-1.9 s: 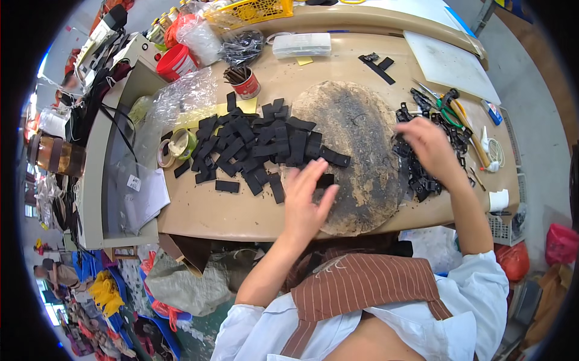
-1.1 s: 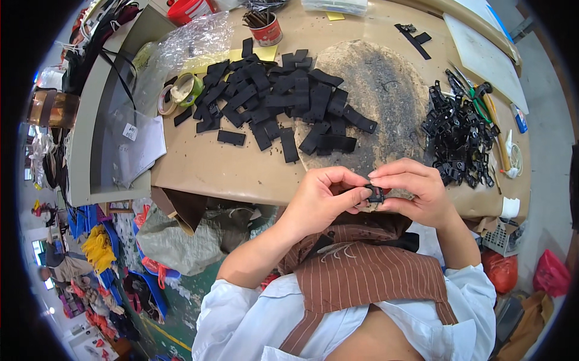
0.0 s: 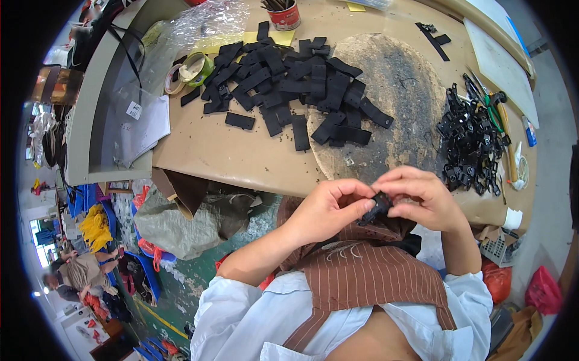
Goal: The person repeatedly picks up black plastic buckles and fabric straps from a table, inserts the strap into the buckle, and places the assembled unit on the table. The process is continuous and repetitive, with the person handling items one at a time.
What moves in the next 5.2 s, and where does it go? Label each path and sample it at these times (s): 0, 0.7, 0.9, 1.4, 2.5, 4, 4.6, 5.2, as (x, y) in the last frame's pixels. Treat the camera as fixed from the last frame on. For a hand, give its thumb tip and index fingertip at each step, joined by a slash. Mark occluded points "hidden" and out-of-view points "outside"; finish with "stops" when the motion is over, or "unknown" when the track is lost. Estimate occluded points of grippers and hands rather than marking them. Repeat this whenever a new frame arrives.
black plastic buckle: (377, 207) (361, 226) (407, 206) (392, 192) (394, 200) (391, 199) (396, 179) (388, 182)
black fabric strap: hidden hidden (358, 137) (380, 162) (391, 190) (386, 200) (389, 179) (389, 175)
left hand: (369, 205)/(376, 196) (355, 210)/(359, 206) (348, 139)/(356, 121) (381, 169)/(385, 156) (377, 201)/(388, 187) (382, 213)/(382, 198) (385, 191)/(389, 176) (376, 186)/(376, 167)
right hand: (391, 212)/(381, 189) (380, 226)/(379, 217) (421, 213)/(423, 193) (404, 202)/(413, 188) (398, 204)/(404, 191) (401, 189)/(392, 188) (403, 180)/(400, 169) (407, 183)/(410, 168)

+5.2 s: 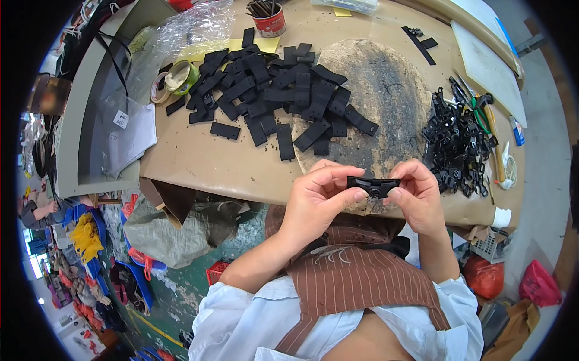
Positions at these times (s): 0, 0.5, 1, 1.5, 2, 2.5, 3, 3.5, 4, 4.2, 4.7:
black plastic buckle: (374, 190) (380, 189) (380, 195) (318, 168) (204, 153) stops
black fabric strap: (374, 183) (380, 183) (380, 192) (316, 165) (204, 153) stops
black plastic buckle: hidden hidden hidden hidden (424, 135) (354, 198) (350, 195) (336, 218) (338, 208) (366, 181) (368, 180)
pile of black fabric straps: (271, 92) (271, 92) (271, 92) (271, 92) (271, 92) (271, 92) (271, 92) (271, 92) (271, 92) (275, 85) (310, 84)
left hand: (362, 195)/(361, 175) (363, 191)/(360, 178) (360, 200)/(361, 190) (296, 162)/(295, 159) (286, 166)/(272, 139) (346, 196)/(355, 190) (347, 193)/(347, 181) (332, 216)/(333, 208) (302, 177)/(305, 162) (192, 89)/(172, 87) (308, 87)/(287, 69)
right hand: (392, 191)/(395, 175) (397, 188)/(397, 176) (399, 190)/(397, 180) (388, 174)/(386, 154) (439, 132)/(436, 126) (368, 218)/(366, 195) (349, 223)/(358, 205) (350, 229)/(336, 206) (356, 206)/(357, 196) (383, 188)/(385, 181) (385, 189)/(387, 182)

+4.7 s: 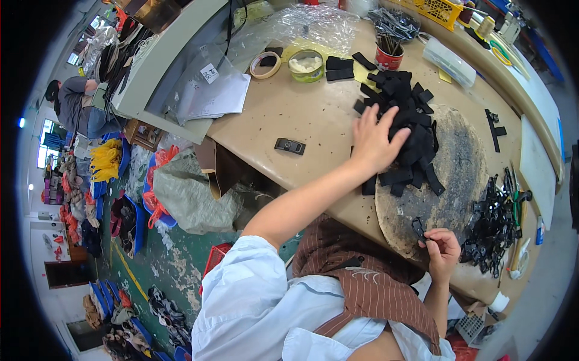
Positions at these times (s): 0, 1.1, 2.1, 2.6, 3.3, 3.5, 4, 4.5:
black plastic buckle: (419, 229) (419, 227) (441, 247) (434, 253) (436, 257) (436, 256) (434, 252) (435, 250)
black fabric strap: hidden hidden (419, 184) (433, 217) (438, 228) (439, 229) (438, 243) (434, 248)
pile of black fabric straps: (401, 128) (410, 146) (409, 151) stops
left hand: (406, 134)/(392, 109) (431, 145)/(434, 131) (422, 188)/(428, 178) (433, 225)/(440, 204) (428, 234)/(437, 222) (428, 237)/(437, 226) (424, 249)/(435, 239) (423, 263)/(432, 243)
right hand: (429, 242)/(433, 237) (425, 242)/(433, 234) (441, 248)/(445, 239) (437, 265)/(452, 256) (439, 270)/(454, 263) (441, 266)/(454, 257) (436, 258)/(446, 249) (436, 254)/(443, 239)

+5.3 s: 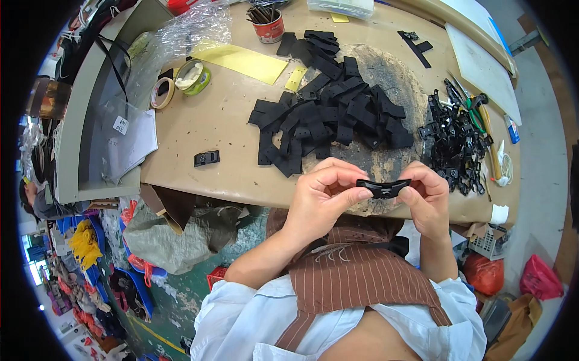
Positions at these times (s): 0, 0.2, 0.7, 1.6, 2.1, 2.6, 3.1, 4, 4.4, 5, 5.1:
black plastic buckle: (384, 191) (383, 208) (347, 197) hidden hidden hidden hidden hidden hidden hidden hidden
black fabric strap: (384, 186) (382, 204) (339, 195) (203, 133) stops
black plastic buckle: hidden hidden hidden (377, 175) (361, 217) (358, 199) (350, 232) (379, 229) (371, 217) (369, 201) (369, 200)
black fabric strap: hidden hidden hidden hidden hidden hidden hidden (315, 116) (336, 157) (359, 167) (363, 171)
left hand: (364, 195)/(363, 180) (363, 211)/(365, 199) (329, 196)/(326, 185) (375, 185)/(377, 171) (361, 218)/(364, 216) (353, 202)/(357, 189) (343, 230)/(350, 201) (325, 123)/(299, 121) (334, 151)/(337, 148) (354, 179)/(362, 166) (355, 184)/(364, 171)
right hand: (399, 193)/(401, 182) (400, 204)/(400, 192) (369, 201)/(364, 189) (405, 169)/(407, 167) (378, 226)/(377, 209) (356, 220)/(365, 212) (365, 241)/(352, 219) (396, 227)/(400, 217) (391, 218)/(401, 202) (384, 211)/(392, 201) (383, 205)/(391, 194)

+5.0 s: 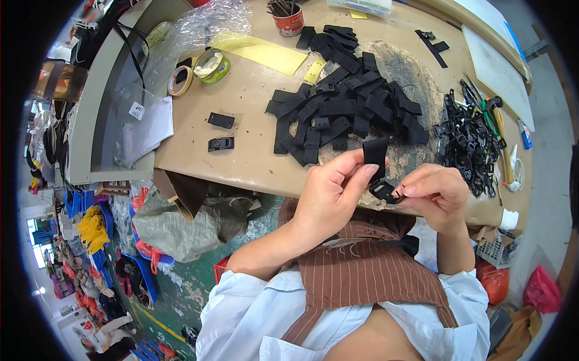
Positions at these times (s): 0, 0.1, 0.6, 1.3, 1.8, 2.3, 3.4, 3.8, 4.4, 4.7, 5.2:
black fabric strap: (221, 120) (221, 120) (221, 120) (221, 120) (221, 120) (221, 120) (221, 120) (220, 118) (344, 179) (349, 187) (355, 177)
black plastic buckle: (385, 190) (384, 189) (392, 193) (365, 164) (378, 182) (392, 174) (284, 148) (195, 133) stops
black fabric strap: (375, 157) (379, 162) (392, 182) (371, 169) (378, 178) (392, 174) (284, 148) (195, 133) stops
left hand: (370, 170)/(378, 158) (371, 175)/(380, 163) (375, 195)/(386, 180) (365, 175)/(371, 164) (365, 186)/(367, 169) (376, 180)/(378, 167) (268, 150)/(269, 141) (230, 120)/(219, 109) (337, 191)/(333, 160) (344, 199)/(343, 179) (339, 179)/(344, 164)
right hand: (398, 203)/(407, 192) (398, 197)/(406, 185) (397, 198)/(405, 182) (381, 181)/(384, 158) (392, 186)/(388, 173) (410, 176)/(411, 172) (362, 191)/(362, 180) (365, 189)/(364, 185) (360, 194)/(360, 169) (368, 192)/(360, 184) (375, 177)/(365, 173)

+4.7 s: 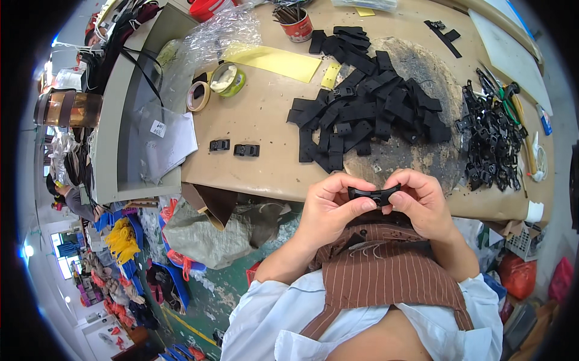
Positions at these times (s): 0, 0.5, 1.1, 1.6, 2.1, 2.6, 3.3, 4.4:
black plastic buckle: (375, 198) (380, 186) (260, 145) (274, 145) hidden hidden hidden hidden
black fabric strap: (375, 193) (380, 182) (259, 145) (287, 135) stops
black plastic buckle: hidden hidden (465, 126) (463, 127) (410, 193) (391, 210) (393, 227) (405, 206)
left hand: (370, 206)/(369, 186) (365, 185)/(369, 169) (251, 151)/(246, 143) (240, 144)/(235, 135) (400, 198)/(403, 181) (389, 203)/(389, 190) (386, 228)/(390, 222) (329, 150)/(331, 145)
right hand: (394, 197)/(385, 189) (400, 181)/(390, 177) (471, 138)/(471, 120) (474, 132)/(474, 120) (418, 202)/(416, 183) (402, 220)/(403, 208) (405, 232)/(395, 213) (419, 217)/(424, 198)

